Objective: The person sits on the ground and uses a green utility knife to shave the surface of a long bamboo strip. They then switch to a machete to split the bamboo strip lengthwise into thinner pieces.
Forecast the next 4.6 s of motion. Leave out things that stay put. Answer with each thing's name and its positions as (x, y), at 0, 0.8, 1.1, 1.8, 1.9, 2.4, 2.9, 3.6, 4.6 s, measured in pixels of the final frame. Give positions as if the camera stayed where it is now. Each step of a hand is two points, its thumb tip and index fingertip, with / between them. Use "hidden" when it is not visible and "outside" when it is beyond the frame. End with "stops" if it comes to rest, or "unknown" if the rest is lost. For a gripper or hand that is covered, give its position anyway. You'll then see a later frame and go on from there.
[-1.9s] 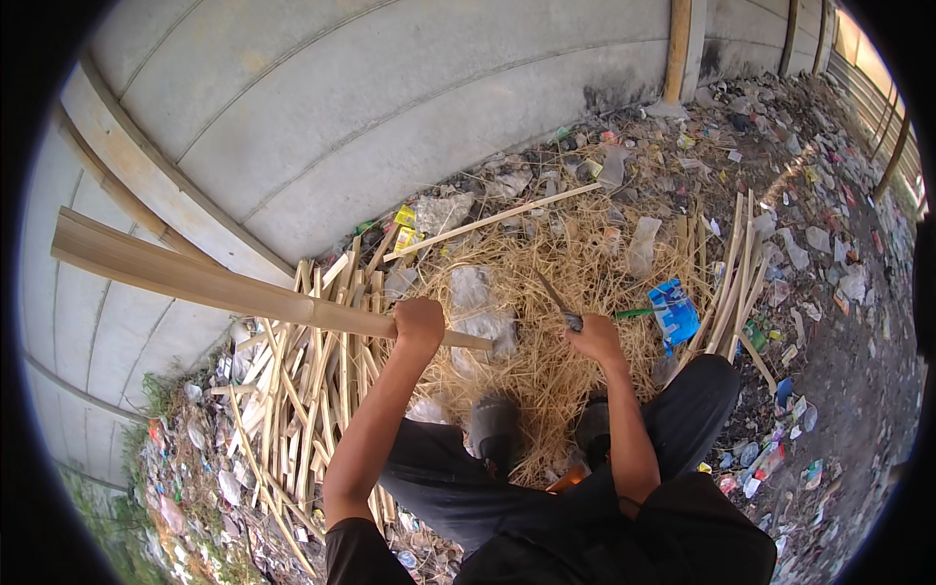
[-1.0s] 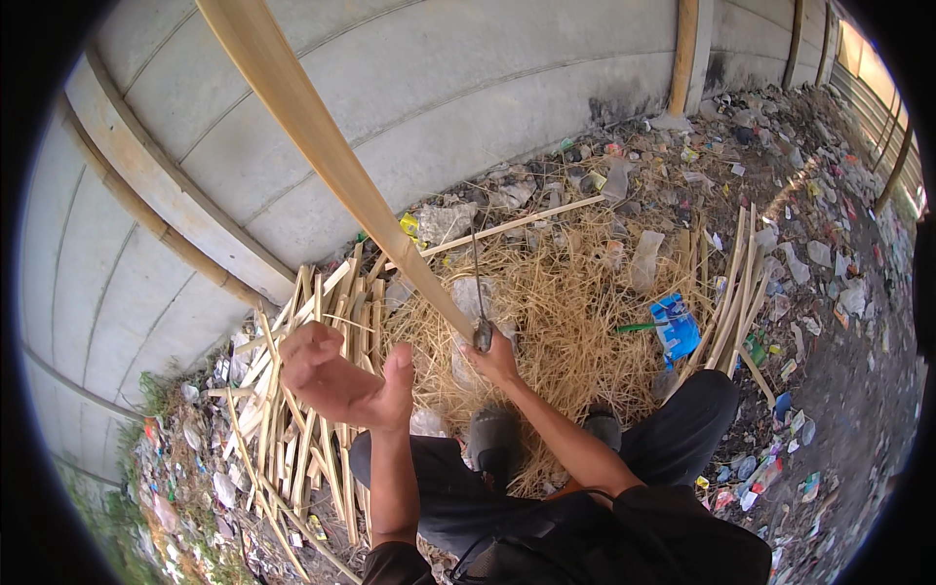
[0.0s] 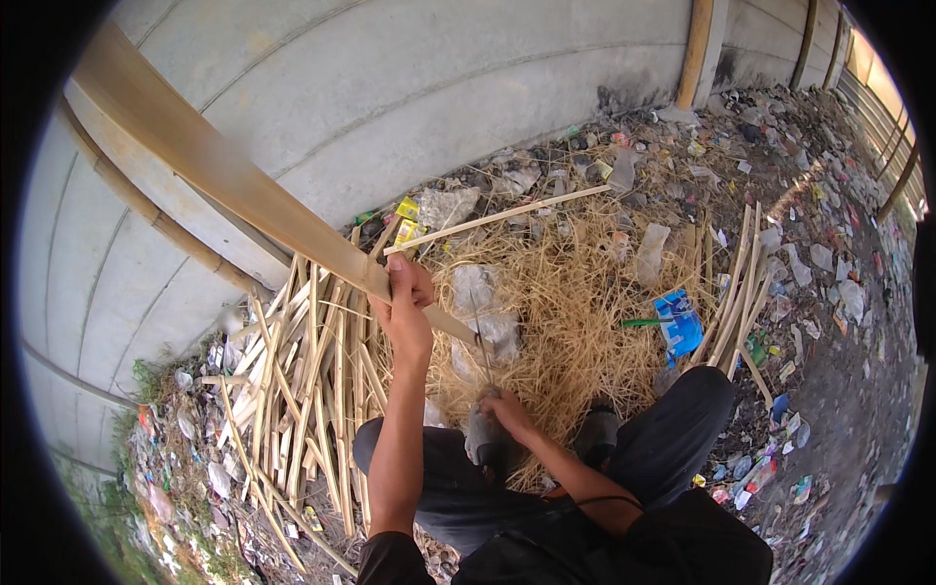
long flat bamboo strip: (325, 247) (323, 266) (325, 267) (307, 273) (316, 266) (324, 276) (321, 269) (318, 271) (312, 289)
machete: (484, 354) (473, 324) (474, 323) (488, 352) (490, 341) (471, 319) (479, 329) (471, 324) (479, 332)
left hand: (395, 252)/(406, 292) (395, 264)/(403, 302) (398, 268)/(403, 307) (380, 264)/(386, 302) (385, 266)/(390, 304) (410, 279)/(409, 316) (395, 271)/(397, 309) (390, 275)/(391, 312) (397, 289)/(393, 322)
right hand: (484, 397)/(482, 403) (484, 371)/(489, 383) (483, 370)/(486, 383) (495, 377)/(503, 388) (491, 376)/(498, 387) (481, 368)/(487, 383) (480, 377)/(484, 391) (480, 375)/(487, 388) (481, 373)/(492, 390)

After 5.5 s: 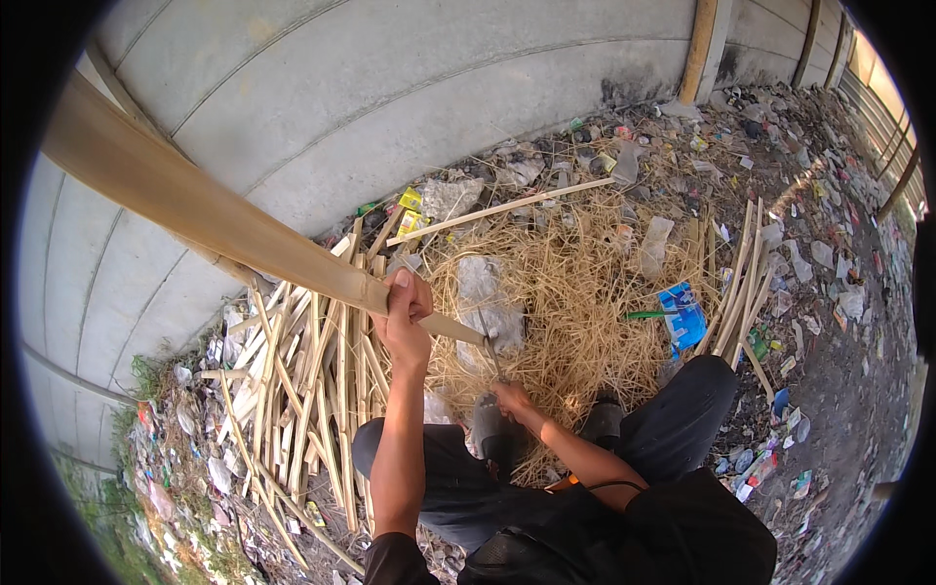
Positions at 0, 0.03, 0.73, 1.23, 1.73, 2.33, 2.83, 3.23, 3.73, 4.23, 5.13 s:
long flat bamboo strip: (322, 272) (322, 272) (310, 265) (355, 312) (438, 346) (396, 357) (358, 209) (537, 269) (498, 341) (393, 346) (354, 259)
machete: (490, 347) (486, 341) (498, 358) (561, 283) (478, 319) (590, 254) (621, 214) (706, 188) (665, 242) (584, 299) (479, 278)
left hand: (400, 271)/(405, 309) (402, 272)/(406, 310) (385, 264)/(387, 300) (242, 269)/(270, 314) (257, 397)/(295, 418) (238, 436)/(274, 449) (403, 236)/(391, 207) (520, 321)/(525, 274) (519, 401)/(491, 358) (240, 476)/(243, 360) (265, 244)/(333, 230)
right hand: (485, 383)/(492, 398) (486, 383)/(493, 398) (496, 390)/(505, 406) (551, 325)/(550, 333) (529, 379)/(542, 364) (602, 306)/(601, 325) (591, 304)/(587, 271) (648, 235)/(616, 210) (644, 236)/(624, 248) (606, 259)/(604, 277) (509, 336)/(481, 367)

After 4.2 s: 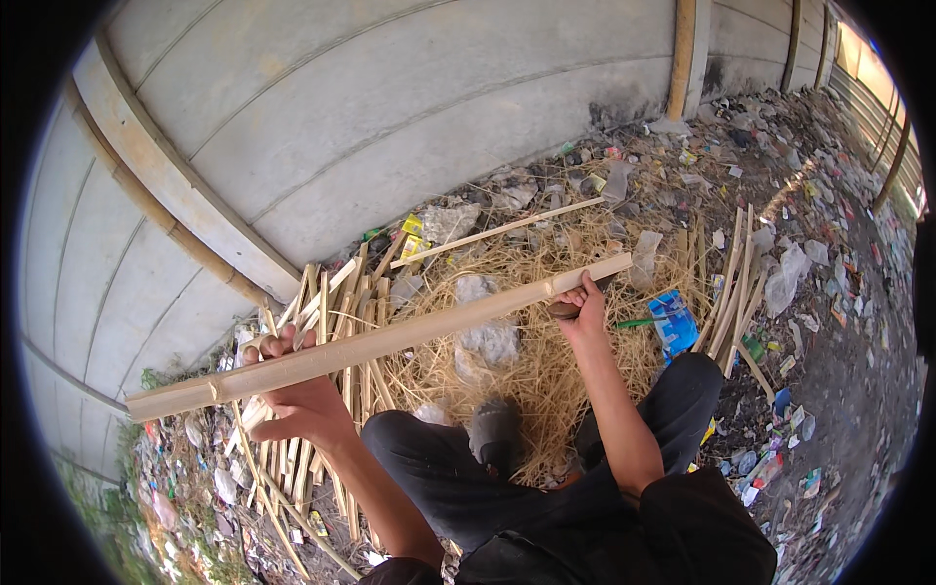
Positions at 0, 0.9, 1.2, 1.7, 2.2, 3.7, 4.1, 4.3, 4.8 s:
long flat bamboo strip: (388, 341) (352, 256) (357, 251) (345, 227) (325, 196) (335, 241) (341, 233) (330, 243) (323, 249)
machete: (567, 307) (464, 285) (468, 280) (522, 263) (412, 268) (439, 304) (472, 314) (504, 301) (485, 343)
left hand: (246, 441)/(258, 344) (286, 240)/(338, 236) (203, 203)/(273, 185) (246, 117)/(280, 105) (178, 12)/(219, 7) (158, 56)/(197, 31) (160, 59)/(196, 35) (149, 52)/(187, 31) (122, 90)/(167, 63)
right hand: (586, 269)/(584, 285) (491, 336)/(467, 365) (499, 333)/(479, 362) (543, 305)/(522, 334) (463, 321)/(450, 367) (470, 360)/(479, 389) (481, 362)/(493, 383) (483, 376)/(494, 393) (498, 387)/(512, 405)

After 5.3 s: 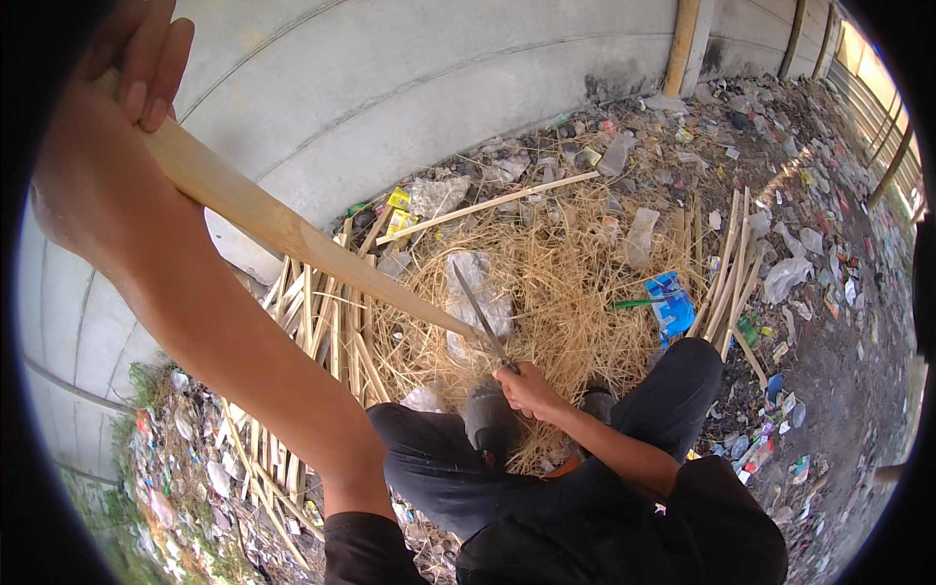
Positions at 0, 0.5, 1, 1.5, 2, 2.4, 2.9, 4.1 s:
long flat bamboo strip: (314, 249) (309, 243) (309, 215) (353, 230) (346, 216) (359, 214) (365, 225) (347, 242)
machete: (483, 319) (481, 308) (477, 329) (526, 315) (498, 289) (481, 273) (509, 271) (501, 328)
right hand: (496, 370)/(510, 388) (494, 366)/(506, 390) (489, 384)/(497, 397) (514, 359)/(518, 365) (491, 349)/(494, 360) (480, 337)/(486, 349) (488, 342)/(494, 355) (505, 363)/(517, 377)

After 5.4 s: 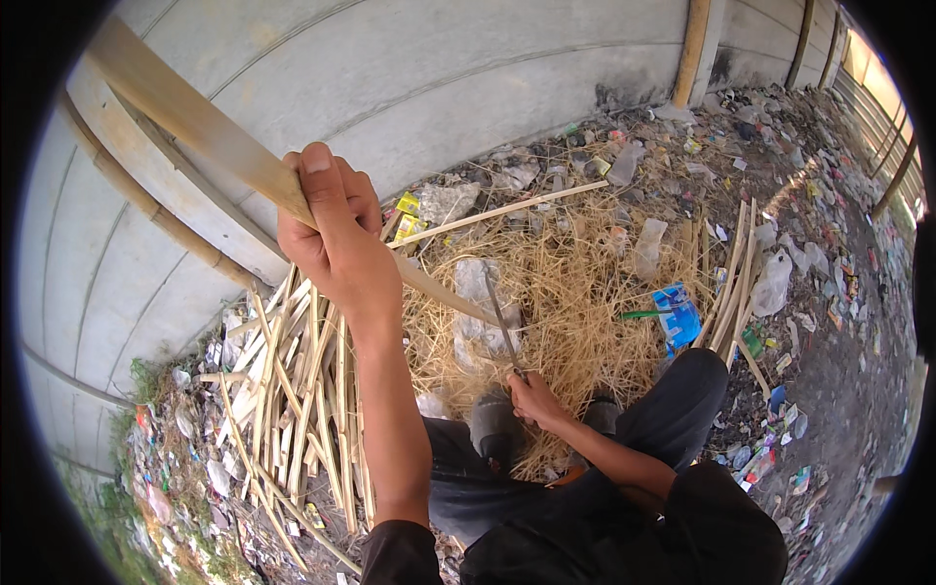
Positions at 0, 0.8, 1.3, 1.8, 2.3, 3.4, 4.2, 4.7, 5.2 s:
long flat bamboo strip: (389, 262) (396, 265) (403, 275) (392, 282) (400, 283) (388, 247) (410, 234) (406, 244) (396, 254)
machete: (502, 323) (518, 290) (502, 315) (517, 291) (522, 274) (528, 333) (476, 294) (486, 307) (485, 287)
left hand: (317, 150)/(345, 197) (333, 164)/(343, 220) (335, 175)/(352, 222) (321, 183)/(334, 245) (326, 177)/(342, 243) (292, 128)/(322, 176) (327, 97)/(354, 166) (324, 116)/(350, 192) (293, 128)/(335, 196)
right hand: (512, 370)/(522, 394) (508, 354)/(517, 382) (507, 358)/(516, 386) (514, 350)/(522, 379) (515, 347)/(518, 369) (522, 369)/(527, 369) (487, 352)/(490, 345) (498, 358)/(500, 361) (494, 346)/(496, 353)

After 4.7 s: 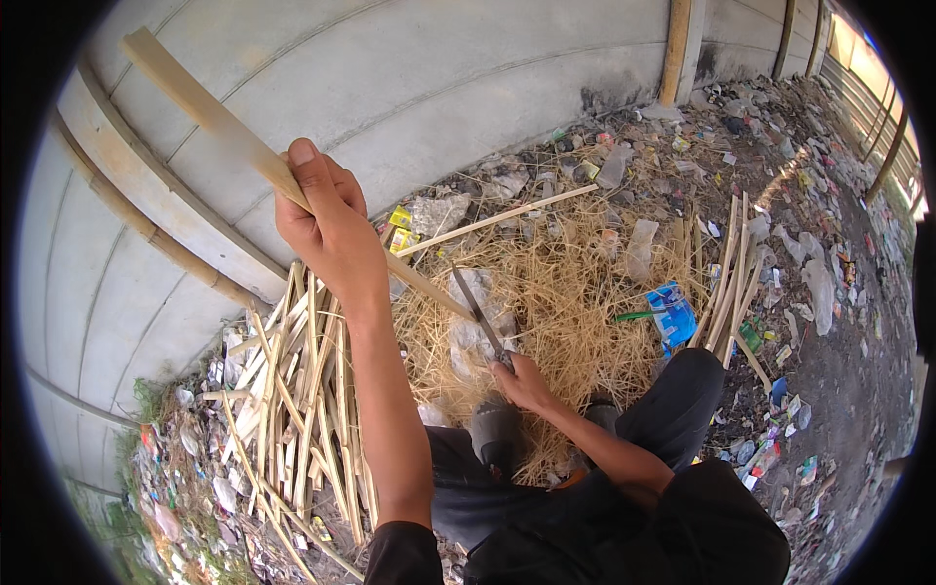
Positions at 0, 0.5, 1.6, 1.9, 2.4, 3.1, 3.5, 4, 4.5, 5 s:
long flat bamboo strip: (388, 260) (379, 270) (375, 270) (383, 275) (389, 273) (371, 283) (360, 289) (367, 291) (364, 314) (388, 322)
machete: (480, 316) (477, 296) (492, 324) (490, 310) (488, 327) (515, 299) (487, 304) (497, 309) (514, 286) (499, 304)
left hand: (304, 144)/(333, 214) (277, 156)/(320, 218) (271, 159)/(315, 218) (284, 162)/(322, 224) (293, 160)/(323, 224) unknown
right hand: (494, 366)/(496, 368) (489, 354)/(491, 361) (508, 374)/(515, 371) (503, 367)/(509, 371) (506, 371)/(511, 381) (506, 370)/(507, 380) (496, 370)/(501, 377) (503, 374)/(506, 383) (502, 359)/(506, 376) (496, 369)/(502, 377)

